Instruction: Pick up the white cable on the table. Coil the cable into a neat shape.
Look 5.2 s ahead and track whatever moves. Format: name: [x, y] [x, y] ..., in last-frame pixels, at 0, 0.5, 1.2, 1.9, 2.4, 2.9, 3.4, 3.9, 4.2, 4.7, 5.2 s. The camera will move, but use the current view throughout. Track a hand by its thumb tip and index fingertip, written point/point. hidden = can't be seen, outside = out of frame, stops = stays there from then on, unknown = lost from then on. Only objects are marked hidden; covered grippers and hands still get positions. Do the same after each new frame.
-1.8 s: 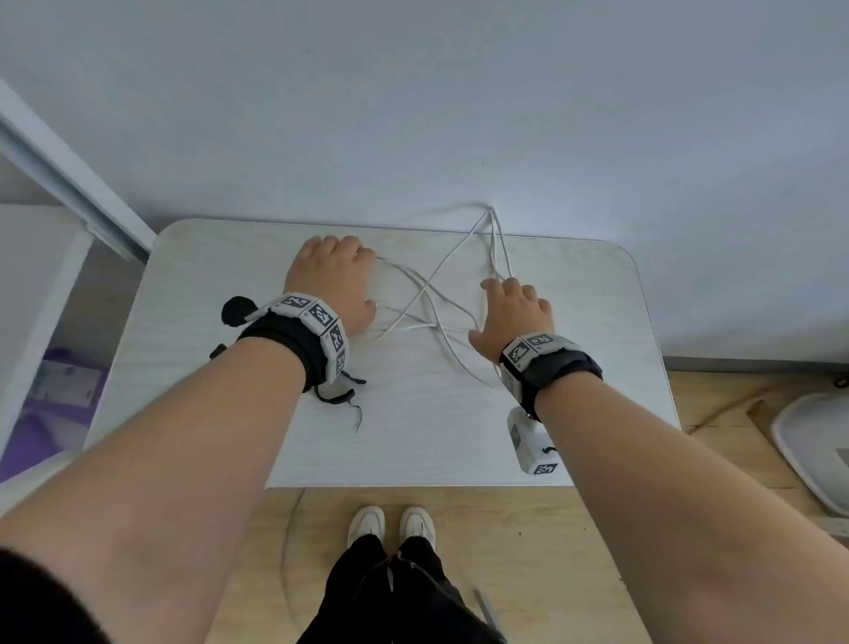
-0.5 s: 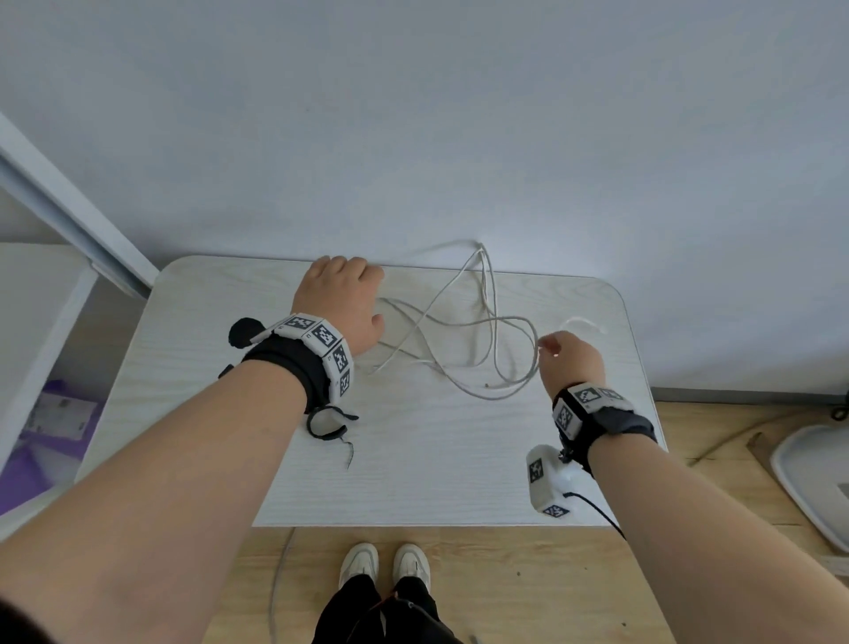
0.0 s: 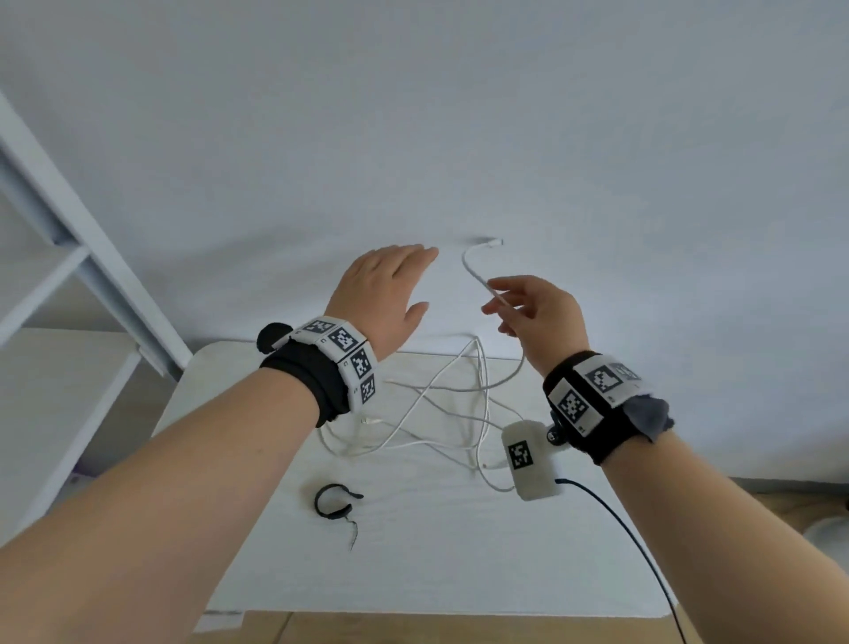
white cable: [458, 405] [446, 387] [429, 362] [419, 366] [418, 381] [418, 176] [406, 173] [336, 306] [337, 299] [344, 331] [362, 313]
left hand: [424, 299]/[431, 247] [419, 211]/[434, 243] outside [308, 123]/[333, 120] [350, 193]/[386, 207] [217, 101]/[229, 101] [223, 61]/[247, 87] [313, 125]/[333, 157] [352, 203]/[358, 235] [342, 213]/[352, 241] [364, 246]/[358, 284]
right hand: [500, 301]/[490, 283] [514, 145]/[479, 136] [446, 277]/[434, 298] [420, 254]/[414, 267] [408, 130]/[400, 154] [474, 215]/[477, 242] [461, 217]/[458, 248] [348, 304]/[370, 334] [350, 284]/[376, 320] [360, 315]/[383, 346] [354, 323]/[386, 312]

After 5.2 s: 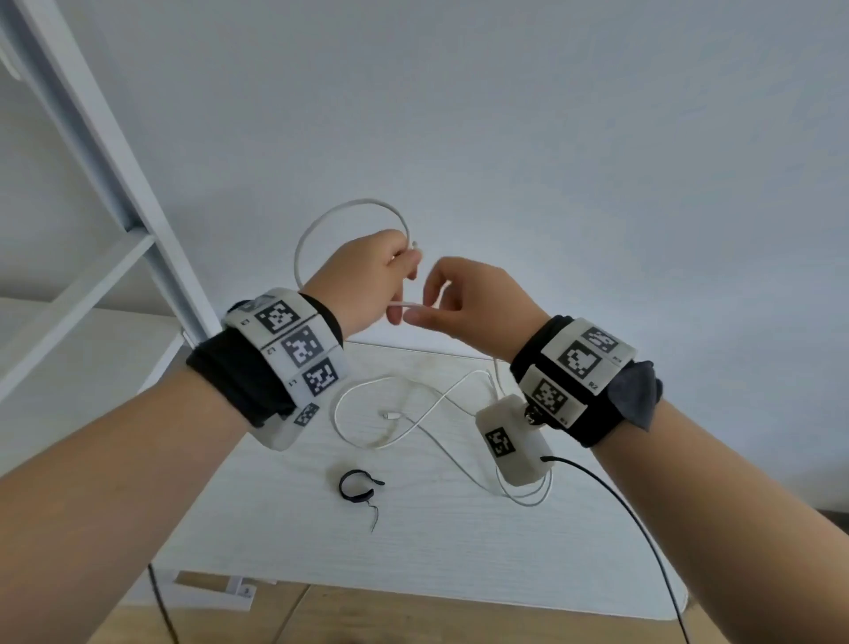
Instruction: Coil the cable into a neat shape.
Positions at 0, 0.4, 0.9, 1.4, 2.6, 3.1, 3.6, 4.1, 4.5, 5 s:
white cable: [409, 304] [482, 404] [494, 304] [399, 279] [407, 346] [424, 354] [387, 248] [408, 226] [373, 309] [394, 327]
left hand: [416, 245]/[409, 277] [324, 203]/[321, 230] [299, 200]/[299, 224] [361, 221]/[389, 272] [422, 291]/[424, 327] [423, 275]/[433, 308] [289, 154]/[308, 176] [291, 179]/[308, 202] [380, 235]/[391, 255] [418, 276]/[418, 303]
right hand: [404, 312]/[432, 304] [516, 306]/[510, 315] [580, 248]/[572, 257] [504, 287]/[488, 302] [419, 293]/[439, 312] [433, 279]/[460, 295] [484, 346]/[488, 366] [515, 324]/[510, 325] [454, 341]/[442, 352] [433, 303]/[424, 315]

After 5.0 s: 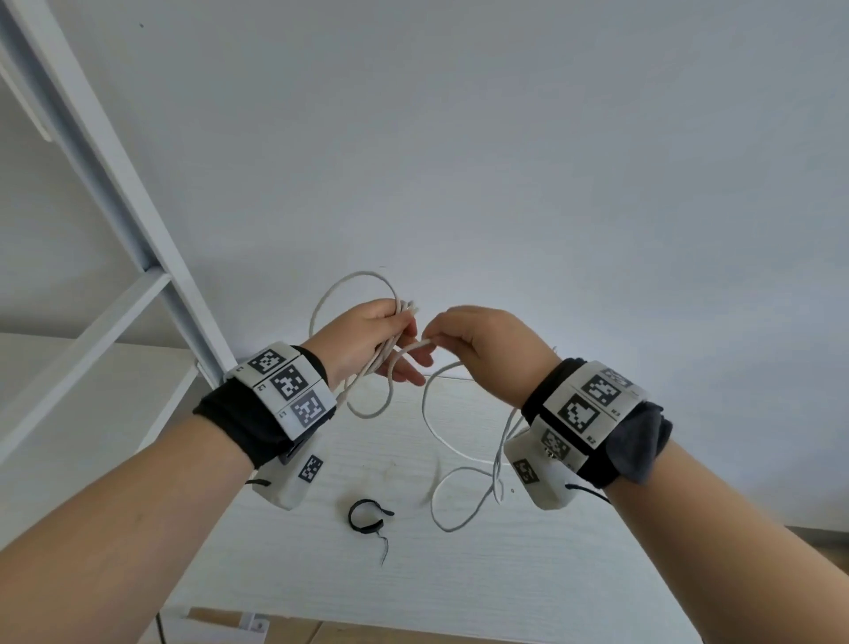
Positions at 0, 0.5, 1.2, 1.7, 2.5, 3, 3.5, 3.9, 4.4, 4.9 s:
white cable: [395, 359] [407, 344] [388, 317] [368, 278] [422, 305] [384, 278] [386, 294] [387, 337] [424, 326] [416, 335]
left hand: [417, 307]/[418, 333] [410, 320]/[418, 347] [349, 263]/[354, 292] [306, 224]/[316, 249] [390, 242]/[397, 273] [333, 211]/[358, 240] [380, 237]/[394, 255] [409, 283]/[417, 307] [428, 316]/[423, 347] [384, 283]/[385, 314]
right hand: [432, 333]/[424, 345] [473, 271]/[460, 287] [478, 344]/[491, 348] [551, 349]/[519, 323] [461, 345]/[448, 315] [463, 361]/[452, 369] [440, 386]/[425, 403] [418, 388]/[396, 391] [438, 329]/[441, 304] [462, 316]/[458, 316]

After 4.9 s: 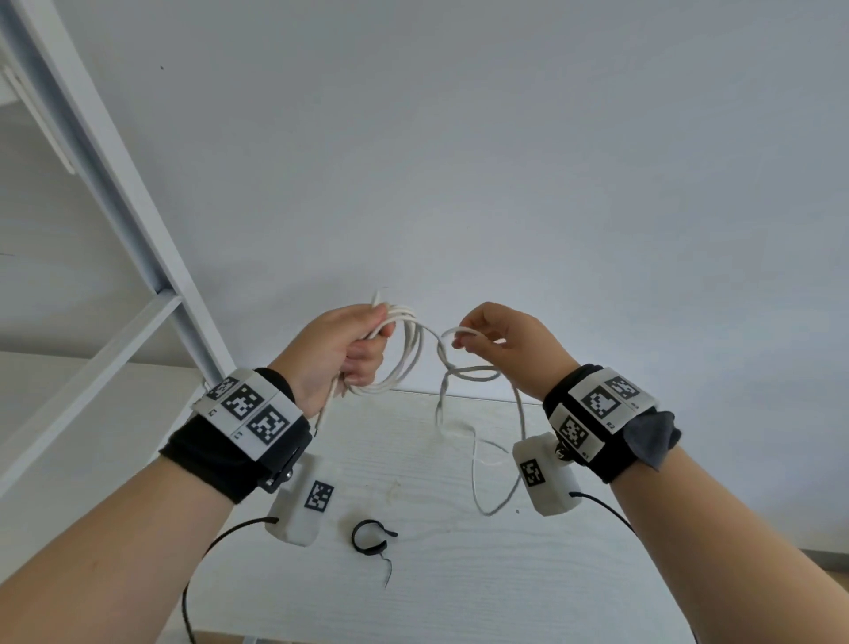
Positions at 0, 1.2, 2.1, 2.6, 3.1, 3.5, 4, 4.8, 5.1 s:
white cable: [418, 356] [358, 310] [375, 288] [381, 321] [421, 354] [346, 312] [345, 305] [385, 347] [372, 327]
left hand: [386, 306]/[387, 336] [326, 256]/[331, 281] [343, 226]/[366, 243] [383, 272]/[398, 282] [390, 293]/[396, 324] [293, 243]/[308, 260] [318, 244]/[333, 253] [386, 305]/[383, 323] [346, 257]/[362, 268]
right hand: [462, 337]/[458, 336] [562, 345]/[559, 327] [443, 358]/[421, 359] [422, 359]/[427, 367] [466, 344]/[466, 352] [429, 404]/[409, 387] [448, 411]/[444, 418] [473, 363]/[466, 373] [459, 407]/[448, 421]

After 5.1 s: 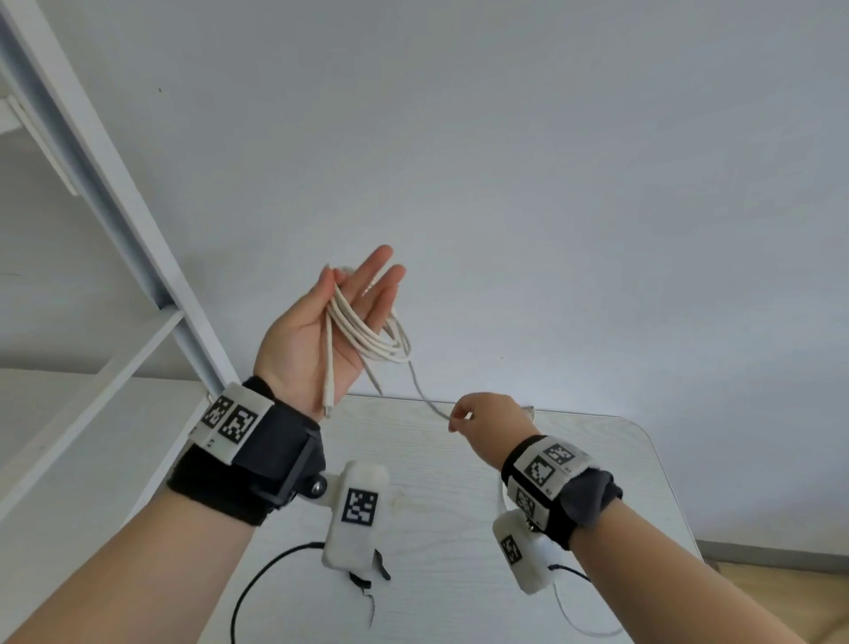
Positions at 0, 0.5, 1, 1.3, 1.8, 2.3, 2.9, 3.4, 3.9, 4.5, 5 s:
white cable: [369, 339] [369, 352] [403, 409] [405, 388] [373, 359] [380, 365] [317, 311] [167, 240] [231, 263] [348, 290] [361, 306]
left hand: [340, 270]/[355, 281] [395, 359]/[400, 337] [419, 379]/[446, 380] [398, 347]/[427, 360] [352, 315]/[381, 326] [370, 319]/[394, 332] [267, 250]/[284, 254] [79, 195]/[94, 191] [171, 194]/[184, 195] [321, 233]/[346, 242] [324, 246]/[338, 258]
right hand: [459, 416]/[448, 430] [420, 406]/[412, 415] [439, 342]/[432, 347] [450, 381]/[445, 370] [479, 374]/[490, 374] [464, 367]/[469, 361] [534, 379]/[519, 389] [608, 430]/[595, 438] [614, 422]/[599, 426] [469, 336]/[445, 337] [454, 363]/[460, 375]

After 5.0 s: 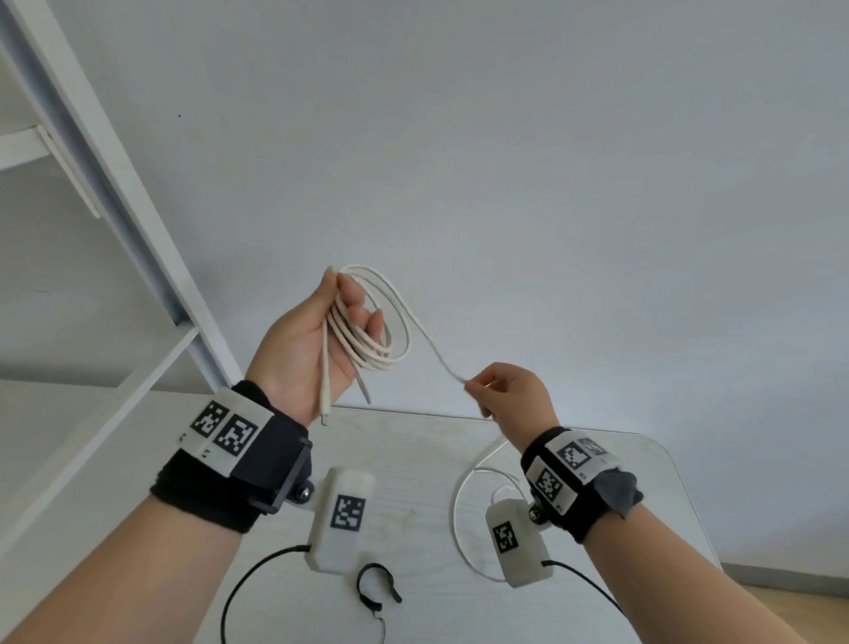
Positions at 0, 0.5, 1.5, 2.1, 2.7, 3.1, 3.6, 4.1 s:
white cable: [371, 325] [384, 341] [431, 411] [379, 294] hidden hidden hidden hidden
left hand: [334, 267]/[348, 279] [404, 312]/[416, 321] [428, 355]/[434, 392] [331, 230]/[353, 253] unknown
right hand: [466, 381]/[471, 394] [398, 436]/[402, 443] [432, 361]/[460, 367] [471, 370]/[474, 389] unknown

